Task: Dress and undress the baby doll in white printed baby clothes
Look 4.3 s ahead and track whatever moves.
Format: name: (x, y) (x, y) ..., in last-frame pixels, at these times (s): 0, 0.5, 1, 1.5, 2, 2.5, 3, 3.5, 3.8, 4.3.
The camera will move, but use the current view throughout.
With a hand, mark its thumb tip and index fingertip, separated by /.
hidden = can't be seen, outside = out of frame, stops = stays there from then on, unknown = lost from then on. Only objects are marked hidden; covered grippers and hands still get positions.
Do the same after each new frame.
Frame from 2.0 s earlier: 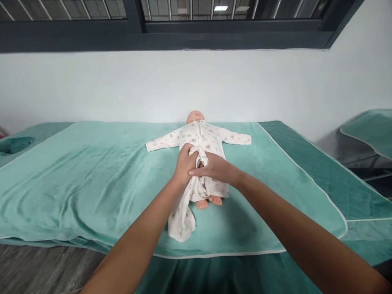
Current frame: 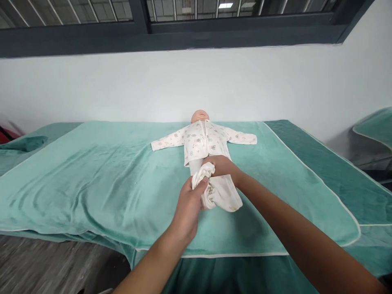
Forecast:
white printed baby pants: (216, 189) (218, 207) (213, 207) (205, 190) (204, 187) (206, 188) (203, 184) stops
left hand: (209, 177)/(209, 177) (209, 206)/(207, 208) (197, 194)/(198, 201) (190, 167)/(188, 176) (193, 151)/(189, 156) (191, 174)/(185, 181) (187, 173)/(184, 181) (185, 161)/(182, 168) (187, 171)/(182, 181) (188, 183)/(184, 191)
right hand: (204, 177)/(205, 174) (212, 179)/(210, 181) (210, 186)/(214, 185) (208, 173)/(209, 178) (205, 169)/(211, 168) (206, 169)/(212, 166) (206, 167)/(208, 168) (210, 164)/(208, 163) stops

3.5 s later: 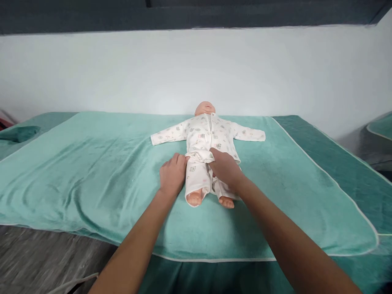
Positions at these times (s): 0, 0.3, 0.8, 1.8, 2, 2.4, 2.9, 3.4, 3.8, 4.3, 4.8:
white printed baby pants: (205, 177) (205, 179) (205, 180) (210, 180) (212, 180) stops
white printed baby shirt: (209, 133) (209, 133) (209, 133) (209, 133) (211, 133) (211, 128) (212, 136) (211, 138) (243, 133) stops
left hand: (187, 158)/(183, 165) (190, 169)/(184, 180) (190, 182)/(185, 191) (194, 155)/(193, 158) (199, 157)/(197, 159) (207, 150)/(206, 146) (160, 141)/(162, 145) (161, 152)/(157, 149) (188, 163)/(190, 164) (190, 166)/(190, 168) (191, 161)/(189, 166)
right hand: (214, 162)/(213, 161) (215, 164)/(213, 163) (215, 164)/(215, 163) (218, 158)/(218, 157) (222, 155)/(224, 151) (216, 146)/(217, 150) (264, 144)/(266, 143) (266, 154)/(265, 150) (245, 156)/(243, 157) (234, 164)/(231, 166) (235, 163)/(233, 162)

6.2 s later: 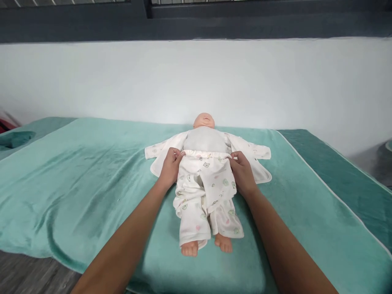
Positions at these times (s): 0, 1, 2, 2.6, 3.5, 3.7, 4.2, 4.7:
left hand: (183, 152)/(179, 156) (186, 159)/(184, 161) (194, 165)/(188, 155) (189, 158)/(190, 155) (187, 157)/(185, 154) (188, 158)/(184, 157) (188, 144)/(184, 146) (195, 140)/(191, 141)
right hand: (227, 156)/(232, 160) (218, 159)/(216, 153) (218, 161)/(215, 153) (223, 157)/(218, 156) (225, 155)/(226, 153) (224, 157)/(226, 154) (222, 149)/(226, 151) (217, 140)/(219, 145)

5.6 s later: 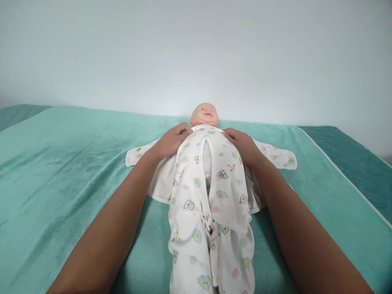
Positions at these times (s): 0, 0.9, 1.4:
left hand: (193, 130)/(188, 137) (184, 148)/(193, 133) (178, 161)/(185, 151)
right hand: (222, 132)/(227, 142) (226, 150)/(219, 138) (228, 166)/(224, 163)

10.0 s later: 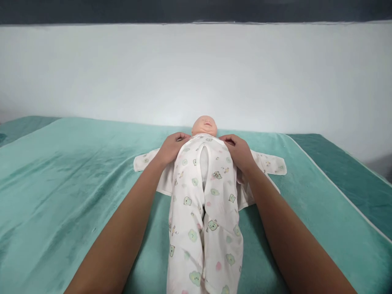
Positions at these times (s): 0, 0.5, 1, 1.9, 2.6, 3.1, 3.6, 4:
white printed baby pants: (205, 208) (205, 206) (203, 207) (205, 211) (202, 227) (204, 215) (207, 222) (205, 229)
left hand: (192, 139)/(192, 141) (189, 137)/(188, 139) (181, 156)/(188, 144) outside/(173, 268) outside outside outside outside

